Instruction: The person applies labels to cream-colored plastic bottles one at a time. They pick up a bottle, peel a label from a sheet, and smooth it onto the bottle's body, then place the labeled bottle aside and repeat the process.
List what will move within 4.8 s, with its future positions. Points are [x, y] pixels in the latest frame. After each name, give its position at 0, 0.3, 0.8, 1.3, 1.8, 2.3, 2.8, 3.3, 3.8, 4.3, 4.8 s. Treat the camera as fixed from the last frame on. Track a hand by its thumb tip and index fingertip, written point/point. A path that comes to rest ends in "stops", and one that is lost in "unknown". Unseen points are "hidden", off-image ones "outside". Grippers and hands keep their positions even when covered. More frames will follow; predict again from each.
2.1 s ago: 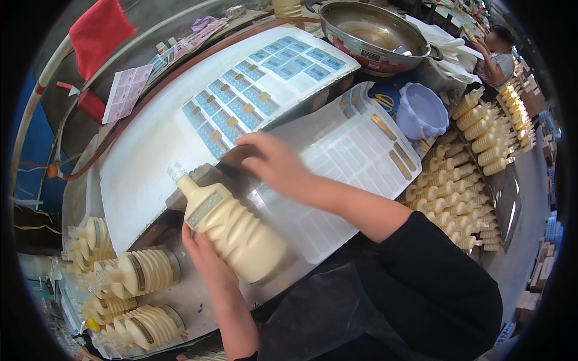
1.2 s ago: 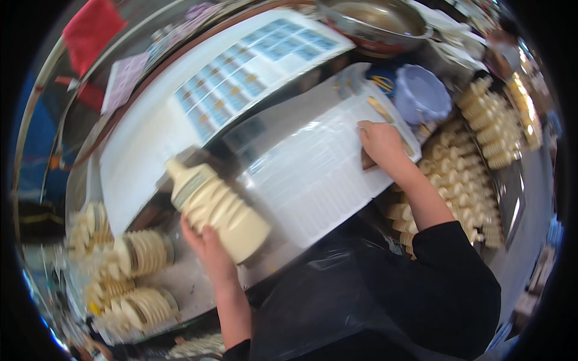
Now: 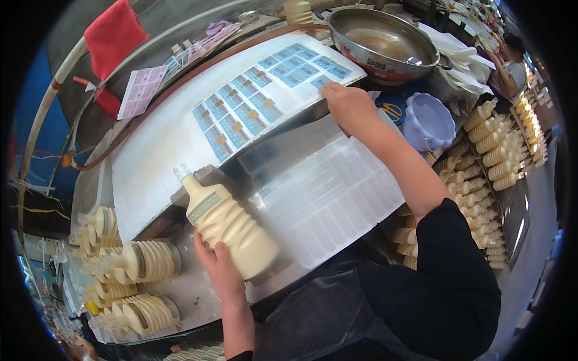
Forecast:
brown scraper card: [344, 129] [344, 138] [331, 177] [315, 221] [297, 264] [299, 262] [298, 264] [297, 263] [252, 235] [262, 246] [250, 250]
small blue label: [321, 82] [318, 102] [240, 261] [252, 254] [252, 252] [253, 253] [253, 254] [253, 253] [256, 249] [255, 252] [254, 255]
left hand: [220, 243]/[198, 226] [232, 252]/[204, 238] [232, 263]/[214, 242] [249, 254]/[219, 241] [251, 257]/[217, 243] [247, 259]/[217, 241] [249, 258]/[218, 241] [249, 257]/[219, 240] [245, 255]/[220, 239] [243, 249]/[213, 238] [233, 251]/[217, 238]
right hand: [335, 100]/[326, 93] [327, 108]/[326, 104] [271, 260]/[263, 260] [292, 257]/[283, 256] [261, 249]/[265, 210] [261, 248]/[263, 210] [260, 250]/[263, 211] [260, 249]/[263, 211] [262, 239]/[246, 234] [266, 247]/[257, 232] [268, 253]/[256, 249]

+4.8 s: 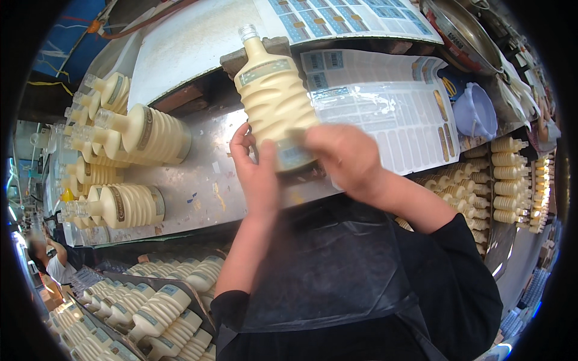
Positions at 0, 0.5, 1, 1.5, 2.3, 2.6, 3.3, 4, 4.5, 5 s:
cream ribbed bottle: [276, 106] [278, 107] [273, 109] [266, 112] [268, 108] [275, 108] stops
brown scraper card: [299, 138] [301, 135] [303, 132] hidden hidden hidden [392, 198] [321, 106] [312, 113] [322, 106]
small blue label: [291, 153] [294, 139] [290, 153] [284, 146] hidden hidden hidden hidden hidden hidden
gold strip label: [443, 143] [443, 143] [443, 143] [443, 143] [443, 143] [444, 143] [384, 112] [266, 77] stops
left hand: [267, 142]/[249, 126] [241, 147]/[247, 131] [288, 163]/[248, 135] [277, 164]/[242, 141] [270, 157]/[253, 131] [278, 161]/[259, 133] [362, 145]/[368, 135] [238, 81]/[239, 85] [245, 77]/[238, 75] [241, 76]/[230, 71]
right hand: [317, 150]/[309, 138] [287, 175]/[273, 165] [316, 139]/[311, 121] [298, 191]/[287, 185] [438, 171]/[438, 158] [437, 165]/[436, 157] [385, 147]/[369, 132] [285, 66]/[292, 75] [282, 71]/[288, 77] [292, 61]/[293, 64]

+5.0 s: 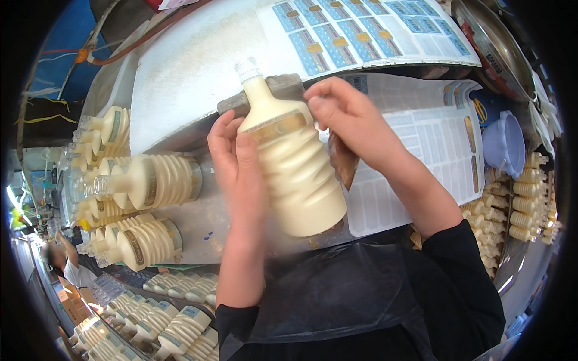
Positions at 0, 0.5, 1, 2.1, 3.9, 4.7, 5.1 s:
brown scraper card: [342, 161] [335, 170] [335, 171] [337, 134] [340, 168] [285, 124] [243, 156]
gold strip label: [275, 128] [274, 129] [274, 129] [277, 129] [275, 129] [275, 130] [287, 127]
left hand: [245, 129]/[233, 114] [269, 126]/[249, 115] [267, 129]/[248, 116] [261, 127]/[248, 113] [242, 129]/[251, 114] [242, 131]/[253, 119] [235, 140]/[254, 123]
right hand: [307, 105]/[308, 102] [289, 122]/[300, 108] [289, 124]/[301, 110] [330, 88]/[314, 98] [297, 117]/[300, 105] [308, 145]/[296, 133] [271, 185]/[250, 172]

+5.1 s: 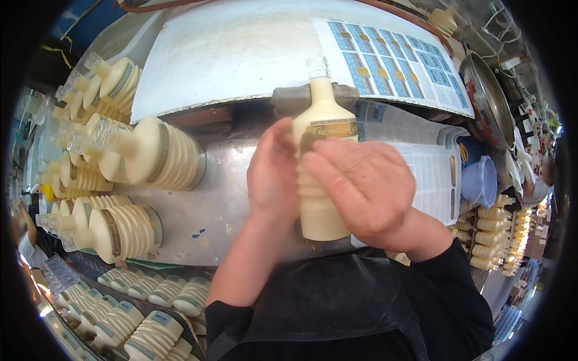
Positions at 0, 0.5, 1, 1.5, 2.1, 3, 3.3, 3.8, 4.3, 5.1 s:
brown scraper card: [309, 144] [353, 100] [350, 98] [355, 101] [362, 94] [366, 96] [366, 169] [362, 171] [363, 172] [319, 155]
gold strip label: [332, 131] [333, 130] [323, 132] [321, 132] [313, 132] [326, 128] [318, 130] [315, 131] [317, 131] [331, 129]
left hand: [267, 131]/[290, 119] [263, 127]/[293, 118] [281, 120]/[297, 116] [299, 124]/[296, 118] [275, 125]/[296, 123] [291, 110]/[308, 116] [280, 113]/[307, 118] [282, 113]/[306, 118] [282, 114]/[307, 115] [283, 122]/[297, 115]
right hand: [327, 179]/[319, 160] [365, 90]/[367, 62] [361, 95]/[358, 70] [362, 100]/[366, 81] [367, 94]/[370, 75] [373, 91]/[368, 71] [354, 113]/[340, 117] [341, 118]/[327, 123] [342, 120]/[330, 121] [345, 169]/[337, 157]

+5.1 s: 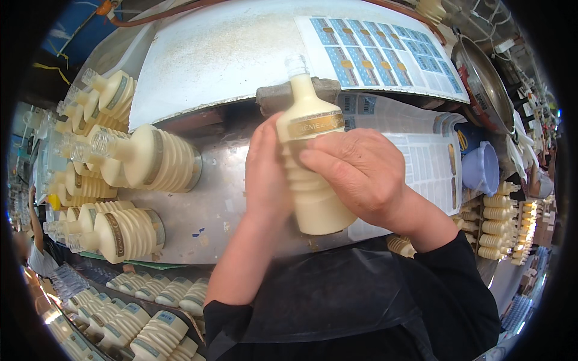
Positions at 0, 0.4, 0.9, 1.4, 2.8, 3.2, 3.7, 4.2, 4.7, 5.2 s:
cream ribbed bottle: [316, 162] [316, 156] [314, 162] [307, 163] [305, 162] [305, 159] stops
brown scraper card: [299, 150] [302, 117] [306, 79] [341, 88] [405, 133] [412, 164] [388, 200] [362, 232] [358, 230] [356, 229]
gold strip label: [316, 125] [316, 125] [296, 128] [299, 129] [296, 126] [299, 116] [304, 113] stops
wide blue label with gold seal: [399, 69] [399, 69] [399, 69] [399, 69] [401, 69] [402, 112] [322, 210] [320, 208] [320, 204] [318, 203]
left hand: [268, 121]/[283, 113] [252, 129]/[284, 113] [271, 121]/[283, 114] [262, 128]/[265, 114] [304, 195]/[260, 149] [306, 215]/[266, 175] [305, 200]/[273, 169] [282, 203]/[271, 170] [303, 199]/[272, 168] [305, 200]/[272, 169]
right hand: [327, 162]/[316, 150] [300, 181]/[282, 167] [314, 92]/[311, 64] [345, 98]/[352, 74] [405, 99]/[400, 81] [399, 122]/[395, 117] [354, 212]/[346, 210] [345, 195]/[338, 176] [336, 195]/[328, 176] [333, 193]/[327, 176]

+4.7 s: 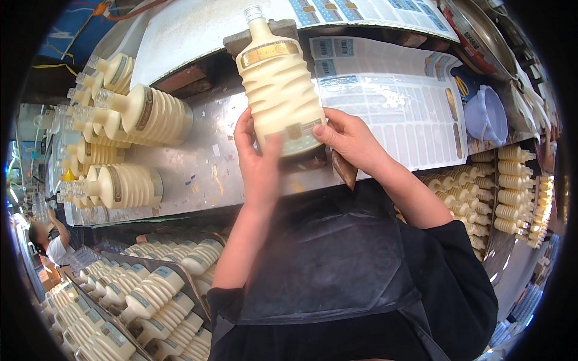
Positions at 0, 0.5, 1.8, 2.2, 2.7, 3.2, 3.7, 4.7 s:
brown scraper card: [344, 169] [343, 169] [344, 121] [295, 137] [326, 129] [326, 130] [340, 160] [303, 135]
wide blue label with gold seal: [294, 136] [294, 136] [293, 136] [293, 135] [293, 136] [293, 135] [294, 134] [312, 125]
left hand: [277, 131]/[249, 108] [277, 132]/[250, 110] [271, 137]/[249, 111] [267, 135]/[255, 114] [274, 133]/[249, 115] [263, 134]/[253, 116] [271, 131]/[252, 114] [310, 142]/[270, 114]
right hand: [313, 129]/[309, 116] [311, 128]/[310, 118] [340, 104]/[329, 99] [316, 149]/[305, 144] [334, 127]/[339, 103] [334, 123]/[331, 104] [312, 120]/[305, 115] [329, 158]/[311, 151]

